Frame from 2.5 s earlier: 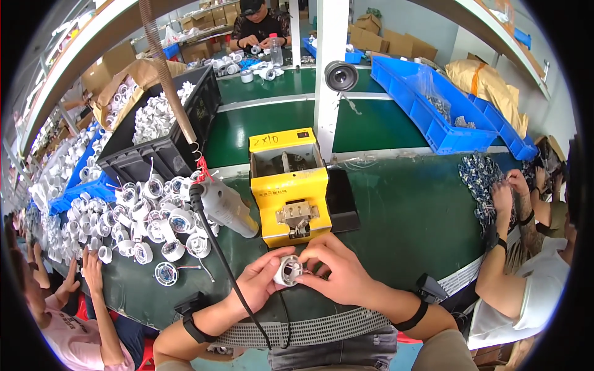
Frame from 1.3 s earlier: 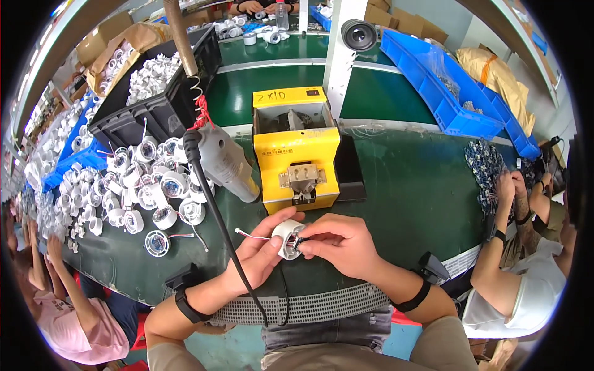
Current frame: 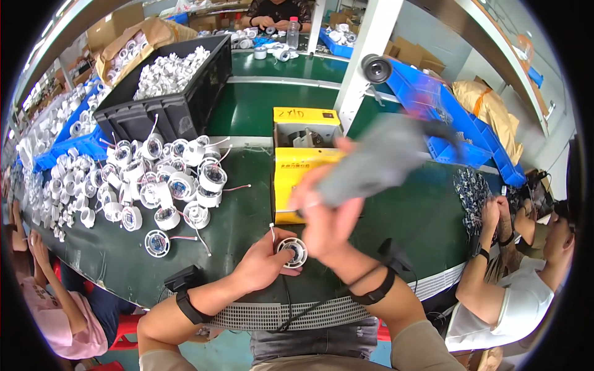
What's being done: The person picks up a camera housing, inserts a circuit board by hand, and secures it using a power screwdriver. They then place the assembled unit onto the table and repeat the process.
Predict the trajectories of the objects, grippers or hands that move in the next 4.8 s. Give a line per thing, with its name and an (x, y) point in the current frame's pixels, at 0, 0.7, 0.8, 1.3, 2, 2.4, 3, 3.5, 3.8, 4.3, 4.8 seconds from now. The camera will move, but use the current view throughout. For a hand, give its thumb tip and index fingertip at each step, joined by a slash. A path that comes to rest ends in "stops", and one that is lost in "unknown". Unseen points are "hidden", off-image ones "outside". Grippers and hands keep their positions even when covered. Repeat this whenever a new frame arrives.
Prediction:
grey power screwdriver: (373, 162) (387, 150) (387, 150) (387, 165) (354, 206) (354, 207) (352, 201) (311, 194) (299, 185) (266, 166) (266, 166)
white camera housing: (291, 252) (294, 251) (293, 251) (294, 249) (294, 251) (292, 249) (165, 166) hidden hidden hidden hidden
white camera housing: hidden hidden hidden hidden hidden hidden hidden (453, 187) (453, 187) (420, 183) (335, 254)
left hand: (294, 250)/(297, 238) (294, 248)/(299, 238) (294, 249)/(299, 238) (294, 246)/(299, 237) (295, 246)/(299, 239) (294, 245)/(299, 239) (183, 192)/(171, 154) (234, 181)/(225, 157) (196, 192)/(194, 173) (250, 242)/(248, 239) (288, 256)/(282, 223)
right hand: (306, 188)/(327, 146) (347, 161)/(355, 135) (345, 162)/(354, 135) (344, 183)/(351, 153) (323, 230)/(326, 191) (322, 236)/(320, 198) (305, 228)/(315, 196) (284, 224)/(300, 194) (300, 216)/(317, 178) (399, 188)/(410, 183) (310, 269)/(318, 241)

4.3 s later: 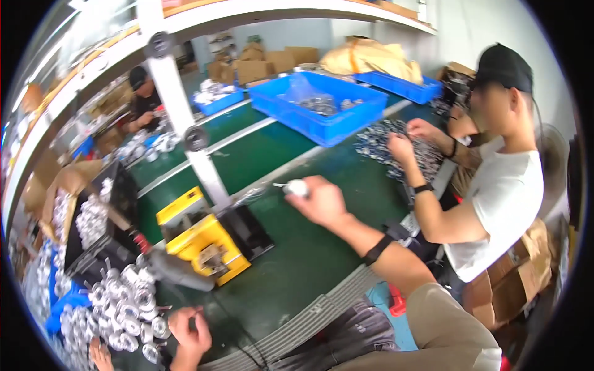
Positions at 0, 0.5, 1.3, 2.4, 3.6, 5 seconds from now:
grey power screwdriver: (176, 270) (176, 270) (176, 270) (176, 270) (176, 270) (160, 238)
white camera housing: (297, 189) (224, 298) (221, 306) (211, 294) (218, 300) (234, 296)
left hand: (199, 313)/(198, 312) (224, 310)/(209, 289) (200, 293)/(232, 295) (206, 292)/(211, 273) (218, 298)/(227, 281) (242, 291)/(243, 277)
right hand: (292, 202)/(301, 190) (234, 313)/(226, 291) (249, 310)/(253, 305) (242, 297)/(234, 290) (240, 301)/(235, 292) (189, 230)/(190, 200)

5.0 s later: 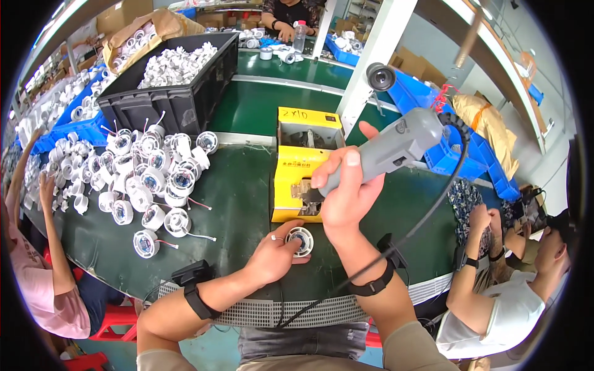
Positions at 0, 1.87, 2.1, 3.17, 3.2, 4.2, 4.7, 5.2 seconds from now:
grey power screwdriver: (390, 150) (383, 205) (383, 202) (327, 223) (325, 223) (274, 170) stops
white camera housing: (298, 242) (288, 248) (198, 156) hidden hidden hidden hidden hidden
white camera housing: hidden hidden hidden hidden hidden (436, 180) (401, 192) (299, 242)
left hand: (300, 240)/(305, 226) (288, 242)/(293, 234) (201, 180)/(195, 148) (288, 273)/(295, 261) (288, 273)/(295, 262) (285, 248)/(269, 244) (307, 260)/(295, 258) (304, 235)/(310, 225)
right hand: (349, 155)/(360, 126) (335, 221)/(334, 192) (342, 217)/(346, 193) (299, 264)/(304, 214) (297, 264)/(302, 214) (398, 169)/(406, 163) (391, 199)/(404, 183) (315, 254)/(315, 231)

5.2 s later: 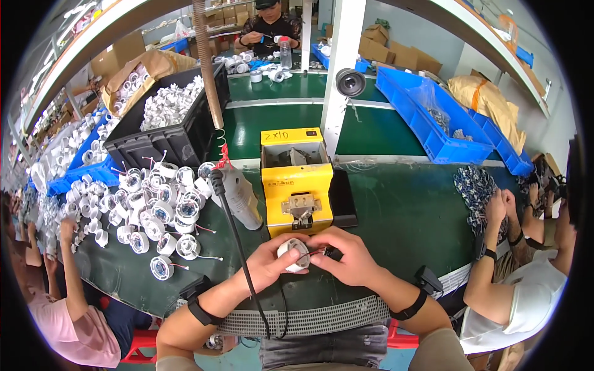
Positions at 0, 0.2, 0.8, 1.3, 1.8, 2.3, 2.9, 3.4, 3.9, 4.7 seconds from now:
grey power screwdriver: (237, 195) (237, 195) (237, 195) (237, 195) (237, 195) (237, 195) (237, 195) (237, 195) (236, 192) (348, 153)
white camera housing: (293, 255) (293, 258) (288, 252) (295, 254) (298, 251) (295, 247) (302, 255) (305, 253) (299, 265) (300, 251)
left hand: (296, 248)/(307, 238) (293, 252)/(306, 242) (276, 232)/(299, 232) (281, 237)/(300, 235) (283, 240)/(299, 232) (280, 248)/(288, 238) (291, 258)/(307, 228) (306, 263)/(306, 227) (301, 246)/(306, 235) (302, 247)/(305, 238)
right hand: (312, 264)/(309, 243) (316, 264)/(314, 258) (321, 252)/(319, 252) (315, 257)/(323, 254) (323, 248)/(325, 241) (322, 253)/(320, 244) (307, 262)/(311, 251) (310, 251)/(310, 237) (240, 218)/(250, 178) (320, 163)/(328, 141)

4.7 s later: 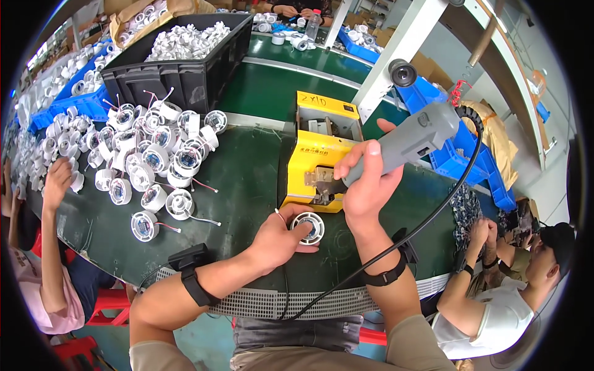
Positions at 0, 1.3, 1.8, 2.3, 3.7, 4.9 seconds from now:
grey power screwdriver: (406, 142) (393, 195) (380, 197) (286, 144) stops
white camera housing: hidden hidden (437, 194) (437, 194) (303, 237) (316, 227)
left hand: (311, 224)/(313, 215) (308, 227)/(308, 220) (308, 225)/(309, 220) (189, 145)/(163, 112) (295, 209)/(310, 221) (307, 222)/(316, 199)
right hand: (373, 143)/(377, 122) (349, 206)/(356, 178) (334, 214)/(338, 187) (430, 178)/(448, 180) (326, 240)/(323, 239) (330, 240)/(325, 230)

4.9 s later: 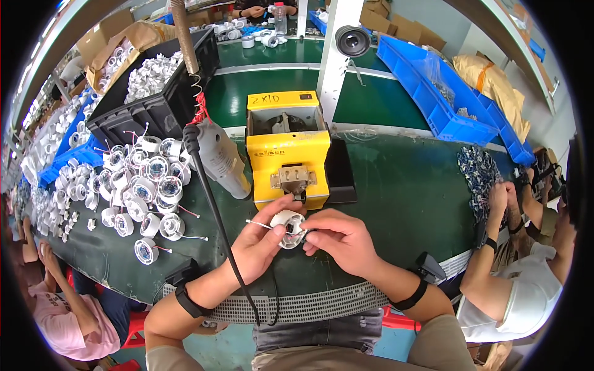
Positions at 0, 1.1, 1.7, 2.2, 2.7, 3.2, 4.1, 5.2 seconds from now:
grey power screwdriver: (220, 159) (220, 159) (381, 126) (362, 121) (361, 120) (368, 176) (357, 184) (245, 177)
white camera housing: (289, 229) (297, 241) (298, 238) (299, 237) (299, 237) (294, 234) (292, 234) hidden
left hand: (279, 226)/(291, 199) (300, 242)/(306, 219) (298, 235)/(304, 223) (298, 234)/(304, 222) (297, 233)/(303, 223) (293, 229)/(300, 220) (291, 229)/(298, 221) (276, 277)/(260, 273)
right hand: (310, 239)/(304, 230) (294, 221)/(296, 199) (322, 138)/(339, 109) (312, 137)/(322, 118) (310, 138)/(320, 119) (309, 199)/(317, 169) (294, 219)/(302, 185) (441, 173)/(452, 162)

